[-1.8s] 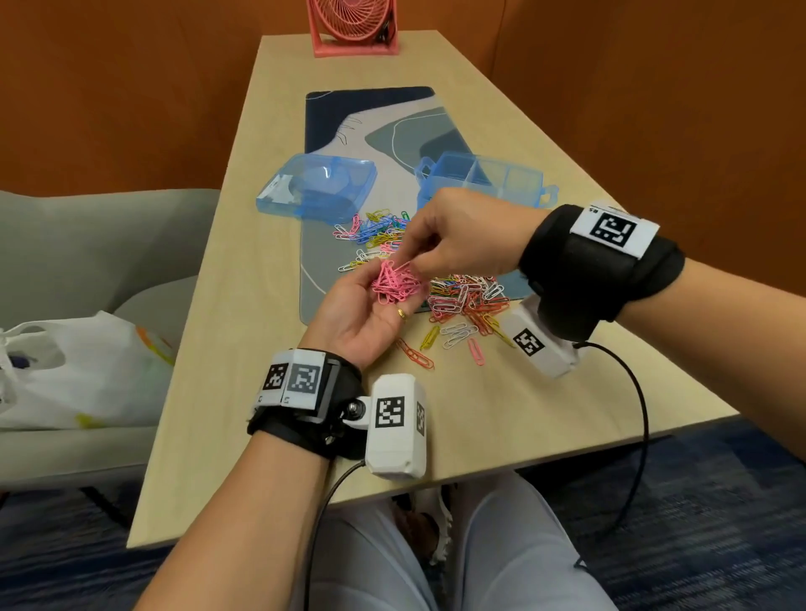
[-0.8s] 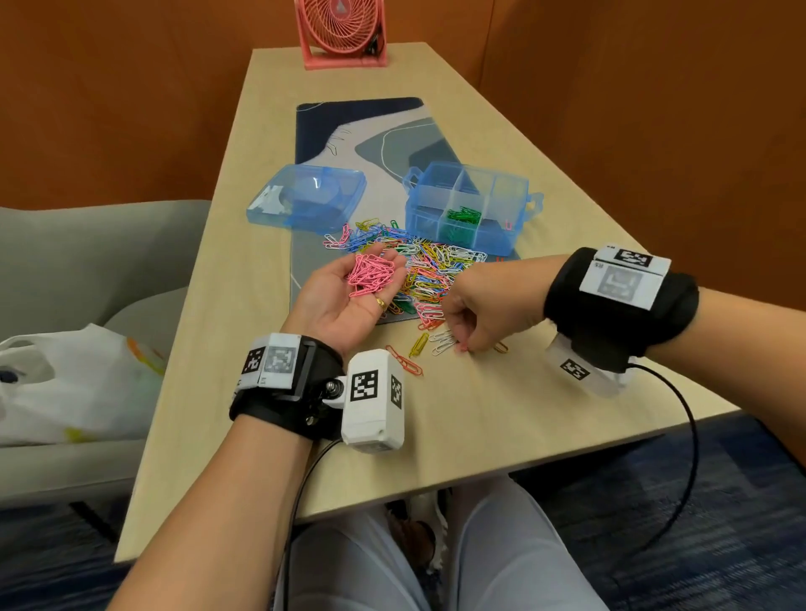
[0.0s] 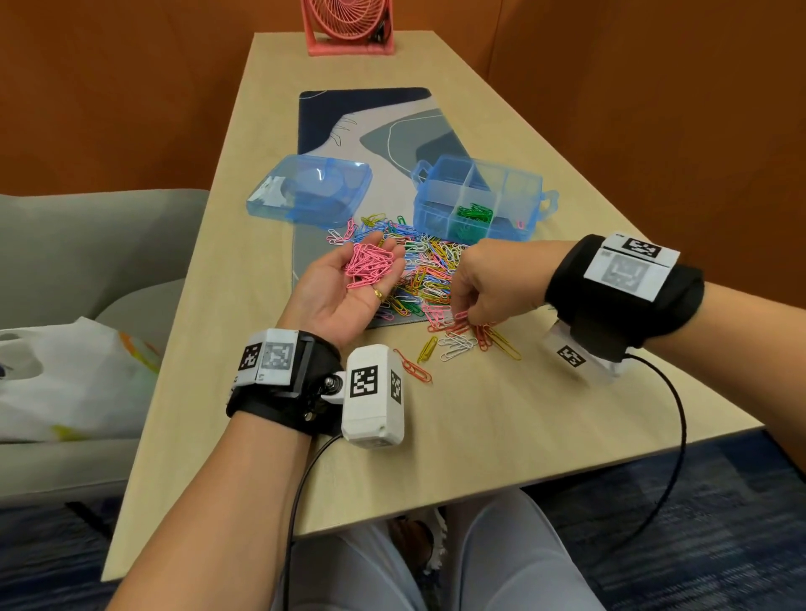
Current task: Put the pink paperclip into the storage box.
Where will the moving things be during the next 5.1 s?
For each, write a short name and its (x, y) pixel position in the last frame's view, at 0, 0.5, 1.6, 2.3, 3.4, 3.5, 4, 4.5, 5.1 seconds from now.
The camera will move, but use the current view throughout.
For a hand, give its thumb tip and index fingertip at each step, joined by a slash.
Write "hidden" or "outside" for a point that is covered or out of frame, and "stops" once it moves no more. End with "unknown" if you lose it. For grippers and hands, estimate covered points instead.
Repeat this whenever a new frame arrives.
bunch of pink paperclips: (369, 263) (366, 266) (363, 266) (357, 265) (341, 266) (333, 265) (328, 266) stops
pink paperclip: hidden hidden (425, 326) (399, 336) (395, 338) (395, 344) hidden hidden hidden
left hand: (357, 245)/(387, 238) (357, 248)/(381, 241) (354, 247)/(379, 240) (348, 247)/(373, 240) (335, 245)/(356, 235) (327, 244)/(347, 234) (318, 246)/(339, 237) stops
right hand: (463, 311)/(460, 323) (436, 306)/(432, 309) (424, 322)/(417, 320) (410, 314)/(413, 318) (396, 332)/(394, 329) (398, 342)/(398, 339) (400, 315)/(389, 314) (415, 276)/(382, 284) (385, 289)/(368, 290)

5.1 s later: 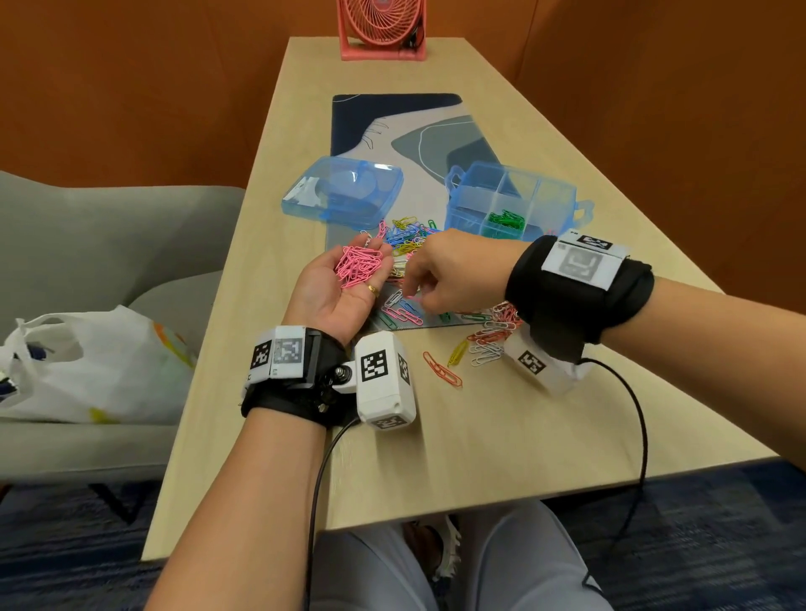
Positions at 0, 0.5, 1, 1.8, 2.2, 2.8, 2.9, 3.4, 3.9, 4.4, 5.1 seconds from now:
right hand: (418, 291)/(400, 292) (412, 298)/(412, 307) (398, 304)/(402, 311) (372, 248)/(352, 250) (434, 260)/(420, 270) (440, 290)/(443, 292) (450, 283)/(445, 288) (430, 299)/(437, 298) (440, 271)/(452, 267) (423, 245)/(423, 252) (403, 253)/(411, 239)

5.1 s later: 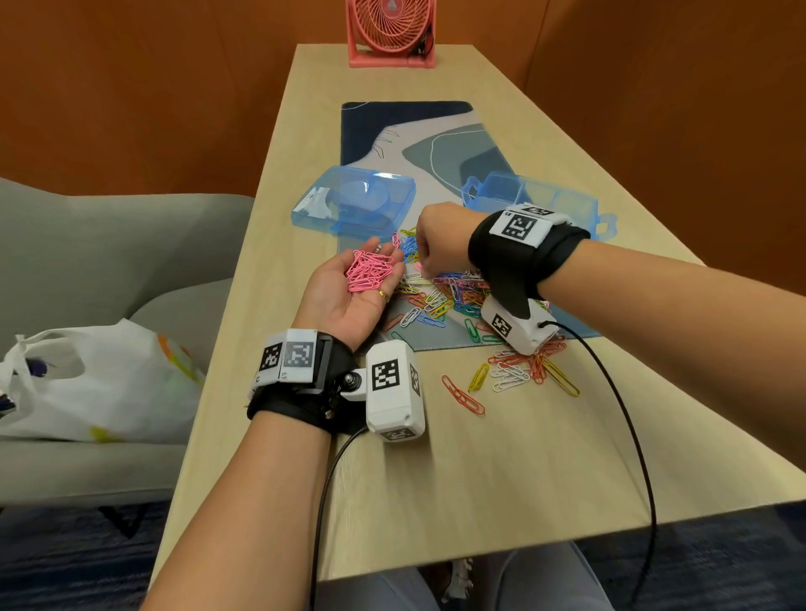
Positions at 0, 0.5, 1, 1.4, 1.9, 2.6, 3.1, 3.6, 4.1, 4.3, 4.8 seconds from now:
right hand: (418, 268)/(426, 253) (432, 269)/(436, 268) (421, 271)/(426, 261) (430, 274)/(428, 269) (423, 263)/(424, 263) (417, 277)/(422, 262) (418, 280)/(424, 268) (430, 279)/(429, 273) (377, 257)/(362, 252) (434, 243)/(430, 249) (457, 299)/(453, 292)

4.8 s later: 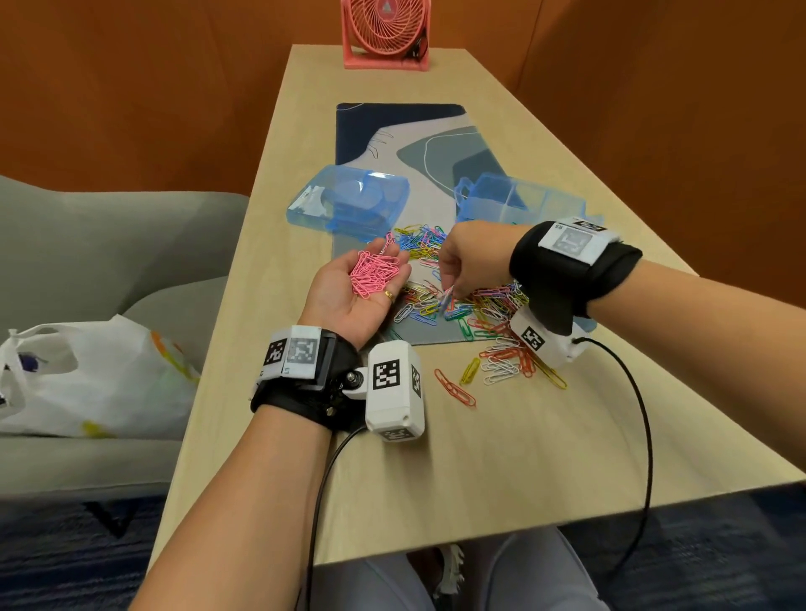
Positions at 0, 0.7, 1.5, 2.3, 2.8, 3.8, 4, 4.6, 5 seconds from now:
bunch of pink paperclips: (374, 273) (377, 274) (416, 268) (413, 275) (419, 278) (405, 271) stops
pink paperclip: hidden hidden hidden hidden hidden hidden hidden (466, 243) (453, 228)
left hand: (363, 254)/(388, 244) (366, 253)/(392, 245) (407, 243)/(433, 238) (403, 252)/(431, 246) (413, 255)/(443, 247) (398, 250)/(421, 241) stops
right hand: (450, 296)/(445, 289) (483, 253)/(481, 258) (498, 288)/(509, 278) (491, 275)/(494, 272) (438, 262)/(432, 254) (459, 282)/(473, 276) (466, 283)/(478, 278) (468, 245)/(469, 250) (451, 229)/(451, 235)

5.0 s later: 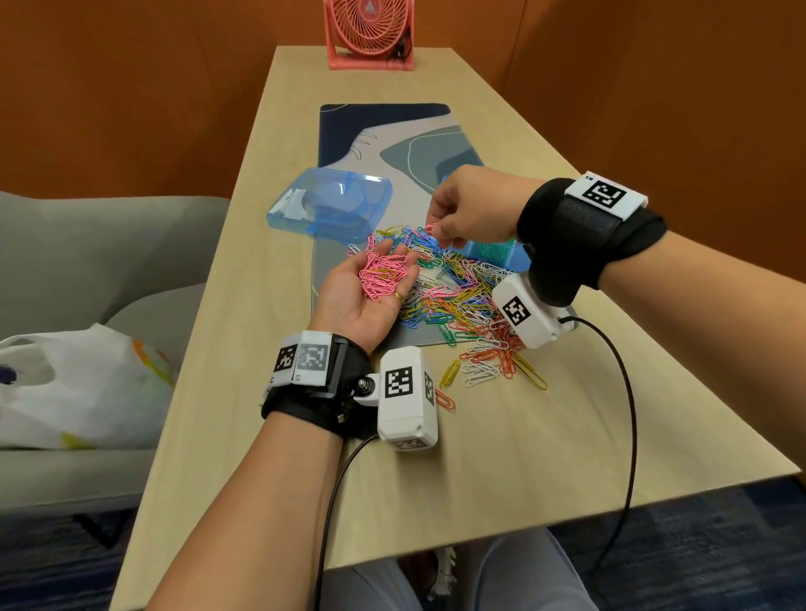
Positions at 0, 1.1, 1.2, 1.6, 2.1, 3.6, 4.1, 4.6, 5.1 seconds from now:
yellow paperclip: (387, 275) (390, 261) (392, 257) (463, 207) (477, 201) hidden (466, 219) stops
left hand: (377, 250)/(398, 243) (375, 255)/(393, 246) (376, 256)/(393, 247) (372, 254)/(393, 244) (387, 257)/(413, 250) (378, 251)/(399, 244) stops
right hand: (429, 230)/(429, 236) (405, 260)/(409, 264) (403, 255)/(411, 255) (478, 192)/(466, 207) (494, 185)/(484, 194) (476, 272)/(463, 277) (473, 266)/(467, 278) (485, 270)/(479, 279) (470, 287)/(466, 283)

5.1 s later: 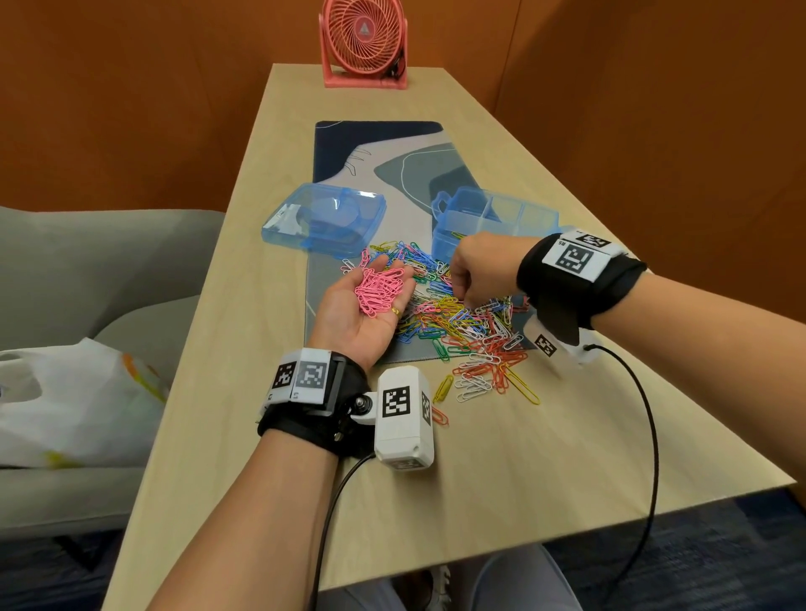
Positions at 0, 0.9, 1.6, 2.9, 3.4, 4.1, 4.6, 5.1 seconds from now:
right hand: (463, 302)/(458, 297) (399, 260)/(418, 269) (452, 292)/(451, 300) (434, 313)/(432, 307) (437, 296)/(436, 293) (428, 279)/(437, 286) (372, 269)/(360, 257) (444, 301)/(444, 306)

